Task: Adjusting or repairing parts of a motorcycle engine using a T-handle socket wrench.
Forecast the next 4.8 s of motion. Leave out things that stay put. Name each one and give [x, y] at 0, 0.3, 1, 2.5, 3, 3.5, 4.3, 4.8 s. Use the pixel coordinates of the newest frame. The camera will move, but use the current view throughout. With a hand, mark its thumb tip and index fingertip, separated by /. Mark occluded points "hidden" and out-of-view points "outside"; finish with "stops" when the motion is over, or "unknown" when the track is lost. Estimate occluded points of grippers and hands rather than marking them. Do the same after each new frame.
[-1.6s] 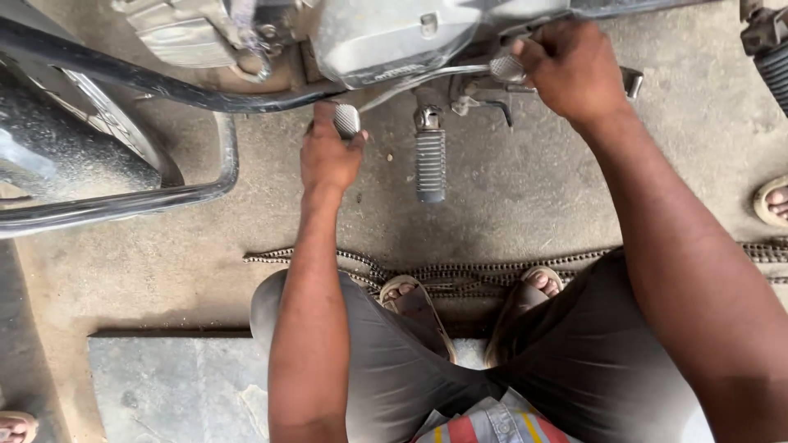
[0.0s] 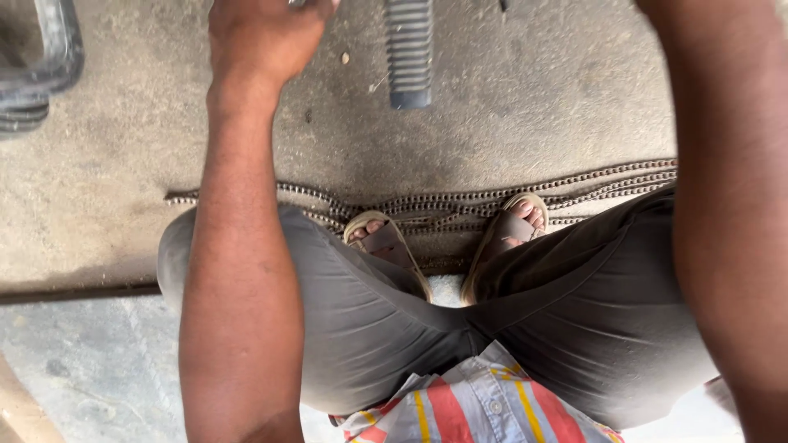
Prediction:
T-handle socket wrench: hidden hidden hidden outside outside [320, 182] hidden hidden
motorcycle side stand: outside outside outside outside outside outside outside [554, 35]
left hand: outside [331, 35]/outside [380, 55]/outside [226, 57]/[182, 56] [243, 82]/[216, 72] [404, 210]/[385, 181] [564, 202]/[563, 169] [651, 118]/[686, 32]

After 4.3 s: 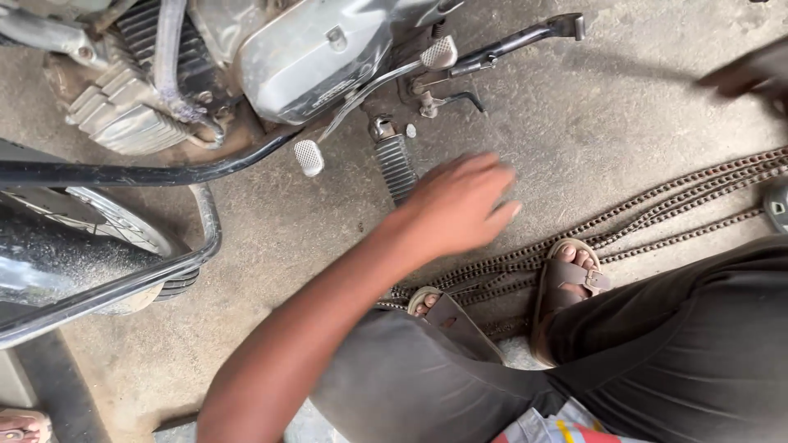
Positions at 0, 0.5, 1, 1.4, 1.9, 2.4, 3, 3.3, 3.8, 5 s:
T-handle socket wrench: hidden hidden [622, 167] [517, 87] [468, 90] [442, 81] [429, 76] [436, 75] [431, 62] [439, 57]
motorcycle side stand: [517, 41] [499, 96] [438, 156] [405, 151] stops
left hand: [506, 202]/[501, 180] [594, 128]/[583, 63] [495, 224]/[494, 201] [402, 194]/[386, 188] [345, 161]/[261, 164] [349, 160]/[269, 162] [352, 163]/[272, 155] [359, 163]/[279, 154] [377, 160]/[308, 145] [371, 175]/[303, 141]

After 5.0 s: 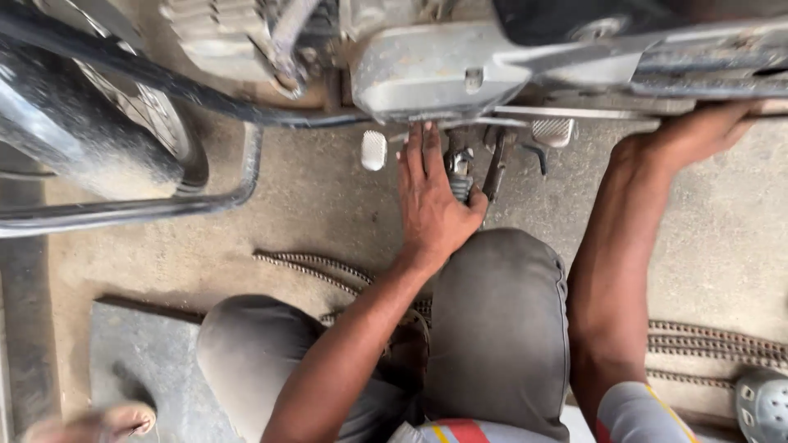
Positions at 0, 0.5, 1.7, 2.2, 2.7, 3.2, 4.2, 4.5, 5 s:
T-handle socket wrench: [622, 116] [631, 109] [622, 105] [636, 109] [630, 102] [621, 99] [734, 180] [647, 253] [263, 279]
left hand: [472, 191]/[426, 125] [471, 184]/[424, 121] [689, 93]/[703, 97] [693, 90]/[690, 101] [708, 92]/[695, 74] [698, 87]/[690, 79] outside [686, 260]/[759, 326] [261, 334]/[205, 240]
right hand: [758, 106]/[758, 85] [742, 88]/[735, 63] [775, 78]/[728, 57] outside/[752, 45] [756, 113]/[727, 83] [692, 140]/[695, 88] unknown

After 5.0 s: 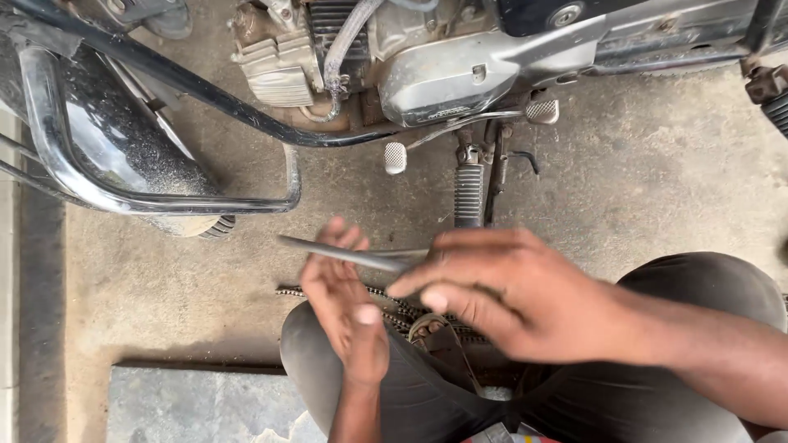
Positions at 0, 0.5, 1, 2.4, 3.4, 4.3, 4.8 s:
T-handle socket wrench: [376, 258] [305, 273] [336, 227] [374, 180] [373, 181] [358, 170] [378, 174]
left hand: [382, 296]/[327, 236] [221, 284]/[239, 280] [264, 256]/[270, 244] [316, 200]/[325, 195] [321, 204]/[326, 195] [301, 161]/[309, 165] [334, 165]/[331, 163]
right hand: [433, 310]/[404, 300] [411, 276]/[392, 246] [357, 209]/[347, 199] [383, 173]/[378, 164] [385, 173]/[380, 165] [429, 209]/[422, 215] [372, 202]/[367, 207]

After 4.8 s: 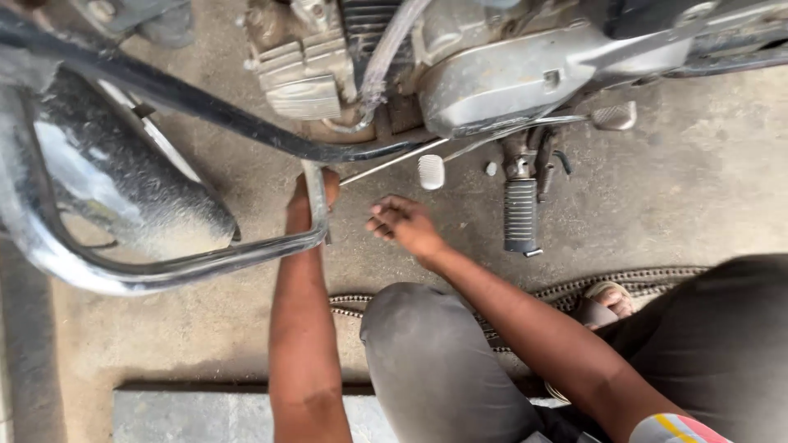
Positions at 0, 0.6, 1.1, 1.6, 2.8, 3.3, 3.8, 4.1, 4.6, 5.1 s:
T-handle socket wrench: [376, 169] [369, 165] [371, 160] [375, 163] [322, 176] [333, 178] [344, 180] [374, 174] [371, 185] [374, 185]
left hand: [323, 162]/[318, 157] [301, 198]/[293, 169] [324, 171]/[313, 157] [304, 154]/[318, 169] [344, 216]/[353, 228] unknown
right hand: [376, 207]/[369, 212] [339, 170]/[329, 177] [341, 161]/[331, 173] [348, 160]/[339, 185] [346, 168]/[348, 168] [407, 124]/[403, 129] [368, 157]/[359, 169] [363, 173]/[352, 186] [362, 177]/[351, 189] [372, 176]/[360, 187]

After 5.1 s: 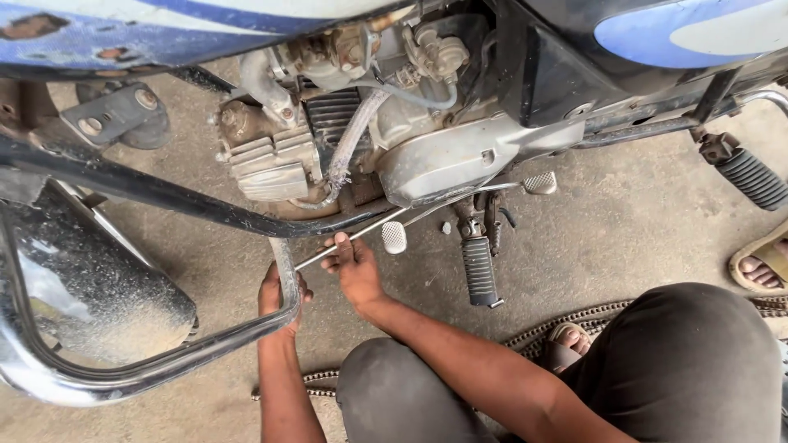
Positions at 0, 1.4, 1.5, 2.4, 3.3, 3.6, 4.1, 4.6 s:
T-handle socket wrench: [342, 242] [337, 249] [337, 253] [342, 250] [344, 251] [345, 253] [341, 260] [350, 264]
left hand: [277, 262]/[290, 269] [279, 286]/[261, 277] [288, 293]/[266, 277] [289, 277]/[268, 269] [292, 288]/[293, 277] [291, 273]/[301, 277] [302, 290]/[297, 282] [277, 317]/[299, 287]
right hand: [340, 234]/[329, 245] [339, 237]/[330, 248] [341, 239]/[332, 250] [346, 239]/[343, 250] [345, 238]/[347, 255] [348, 238]/[350, 253] [343, 253]/[344, 249] [343, 256]/[347, 263]

